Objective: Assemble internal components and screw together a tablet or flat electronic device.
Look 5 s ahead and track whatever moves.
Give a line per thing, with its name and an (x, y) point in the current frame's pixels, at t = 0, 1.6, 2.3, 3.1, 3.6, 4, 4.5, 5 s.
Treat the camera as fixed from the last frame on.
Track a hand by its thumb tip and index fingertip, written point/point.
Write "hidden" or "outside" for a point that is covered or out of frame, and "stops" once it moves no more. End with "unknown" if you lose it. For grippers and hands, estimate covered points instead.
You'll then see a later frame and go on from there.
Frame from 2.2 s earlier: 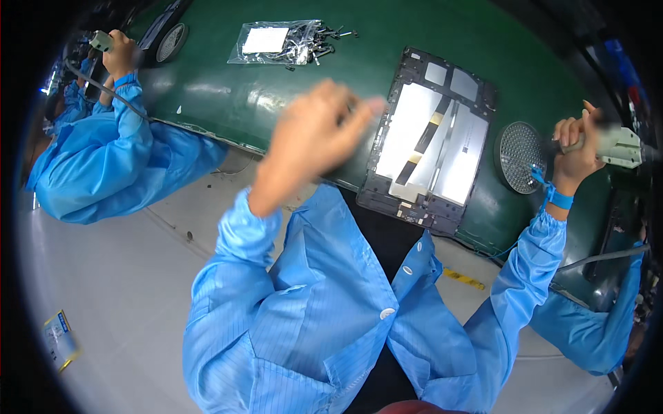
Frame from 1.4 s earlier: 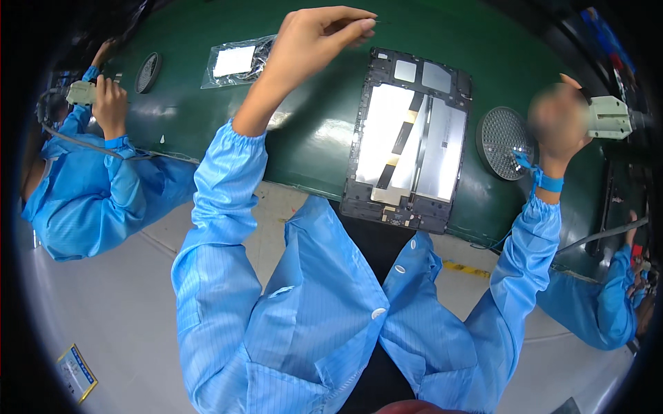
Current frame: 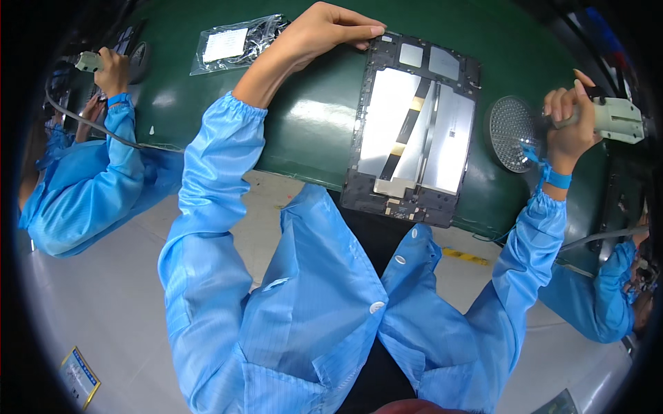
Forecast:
open tablet chassis: (414, 128) (433, 159) (427, 160) (431, 166) (427, 168) stops
electric screwdriver: (607, 119) outside outside (418, 41) (415, 39) (413, 36) hidden hidden
left hand: (381, 30)/(384, 32) (406, 54)/(399, 67) (404, 53)/(405, 65) (403, 58)/(402, 68) (393, 57)/(397, 62) (392, 58)/(394, 62) stops
right hand: (579, 85)/(571, 66) outside outside/(413, 2) outside outside unknown

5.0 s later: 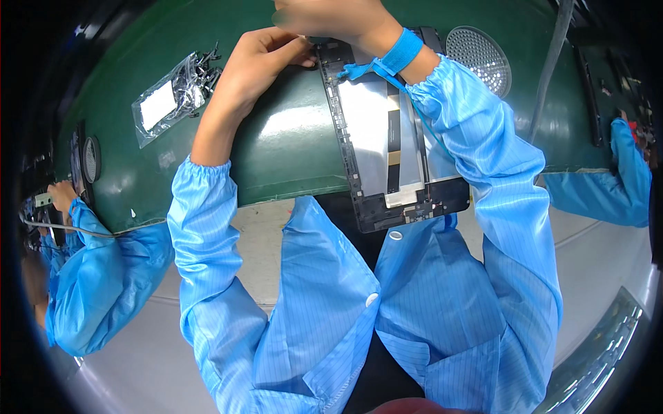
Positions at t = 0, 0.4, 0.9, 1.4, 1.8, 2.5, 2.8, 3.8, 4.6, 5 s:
open tablet chassis: (390, 131) (388, 130) (388, 130) (382, 136) (378, 115) outside outside hidden hidden hidden
electric screwdriver: hidden hidden outside outside outside hidden (552, 11) (552, 4) (572, 46) (571, 47)
clear plastic bag of small parts: (168, 99) (168, 99) (168, 99) (168, 99) (168, 99) (168, 99) (168, 99) (161, 115) stops
left hand: (310, 41)/(314, 43) (287, 45)/(297, 37) (318, 59)/(305, 38) (318, 68)/(291, 28) (390, 220)/(373, 159) outside outside (147, 122)/(126, 128) (427, 124)/(457, 80) (394, 68)/(386, 60)

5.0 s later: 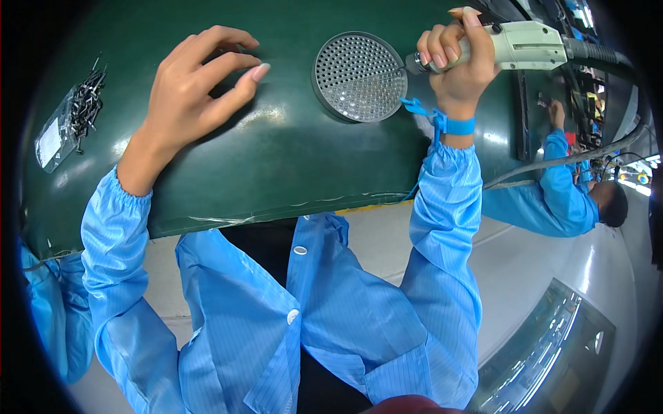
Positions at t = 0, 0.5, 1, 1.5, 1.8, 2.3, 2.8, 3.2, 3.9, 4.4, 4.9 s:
open tablet chassis: hidden hidden hidden hidden hidden outside outside (234, 78) (239, 112) (243, 113) (244, 114)
electric screwdriver: (508, 47) (508, 46) (478, 50) (510, 46) (518, 40) (481, 52) (465, 31) (513, 48) (523, 52) (522, 52) (529, 60)
left hand: (259, 72)/(252, 63) (255, 74)/(248, 67) (249, 70)/(243, 66) (259, 20)/(270, 15) outside outside outside (183, 134)/(165, 104) (92, 146)/(87, 143) (185, 21)/(185, 19) (186, 21)/(188, 19)
right hand: (477, 19)/(453, 13) (471, 16)/(451, 14) (456, 4)/(445, 1) (474, 2)/outside (457, 7)/(450, 5) (404, 18)/(415, 10) (404, 21)/(411, 8) (473, 19)/(457, 8) (477, 22)/(458, 9) (474, 21)/(461, 9) (463, 26)/(450, 18)

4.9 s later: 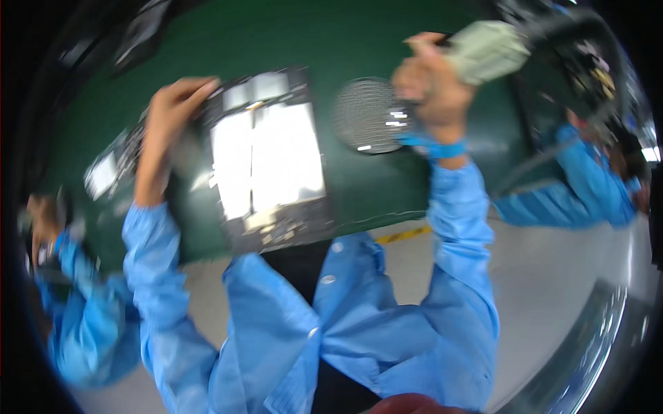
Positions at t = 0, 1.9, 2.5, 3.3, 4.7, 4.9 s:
open tablet chassis: (269, 160) (276, 159) (305, 167) (304, 172) (298, 175) (291, 174)
electric screwdriver: (477, 57) outside (201, 11) (194, 32) (191, 104) (187, 103)
left hand: (209, 90)/(210, 87) (209, 100)/(208, 96) (216, 109)/(223, 100) (211, 106)/(217, 99) (208, 108)/(210, 110) (200, 104)/(201, 108)
right hand: (413, 51)/(402, 48) (302, 2)/(294, 5) (172, 38)/(169, 47) (168, 44)/(166, 57) (154, 53)/(169, 67) (147, 61)/(157, 67)

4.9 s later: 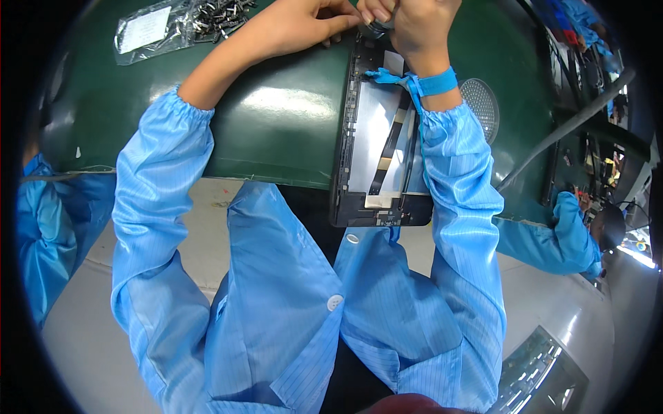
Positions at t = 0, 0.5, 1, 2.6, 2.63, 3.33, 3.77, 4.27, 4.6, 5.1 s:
open tablet chassis: (385, 135) (398, 126) outside hidden hidden hidden hidden outside stops
open tablet chassis: hidden hidden hidden hidden hidden hidden hidden hidden (520, 18) outside
electric screwdriver: (385, 17) outside (562, 38) (569, 102) (569, 102) (570, 99) (571, 98) (568, 85) (538, 59) (524, 45)
left hand: (358, 21)/(344, 24) (366, 213)/(371, 158) outside outside outside outside outside outside outside outside
right hand: outside outside (529, 11)/(519, 5) (552, 80)/(538, 70) (551, 80)/(538, 70) (558, 85)/(548, 71) (554, 74)/(543, 58) (546, 64)/(536, 53) (526, 51)/(522, 45) (515, 45)/(516, 37)

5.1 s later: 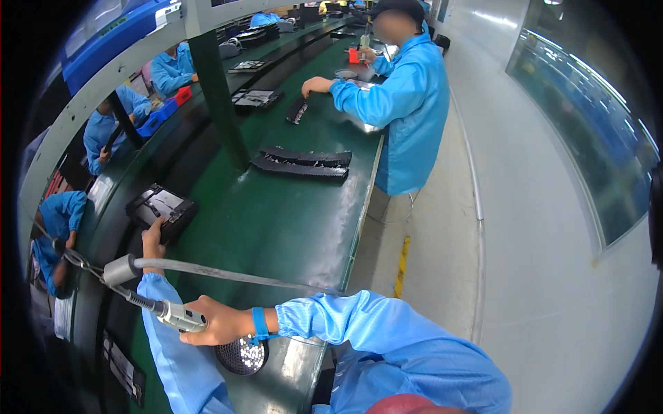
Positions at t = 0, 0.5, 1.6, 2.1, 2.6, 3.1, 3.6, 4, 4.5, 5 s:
open tablet chassis: (162, 210) (171, 367) (259, 405) (259, 405) (263, 401) (262, 400) (261, 400) (272, 397) (280, 393) (280, 396)
electric screwdriver: (184, 318) (205, 269) (213, 281) (215, 287) (214, 287) (213, 287) (212, 287) (220, 284) (159, 394) (165, 408)
left hand: (156, 218)/(161, 227) (171, 385)/(177, 382) outside outside/(176, 410) (199, 404)/(196, 400) (196, 403)/(195, 397) (200, 405)/(197, 399) (214, 405)/(215, 401) stops
right hand: (188, 341)/(182, 326) (207, 309)/(201, 304) stops

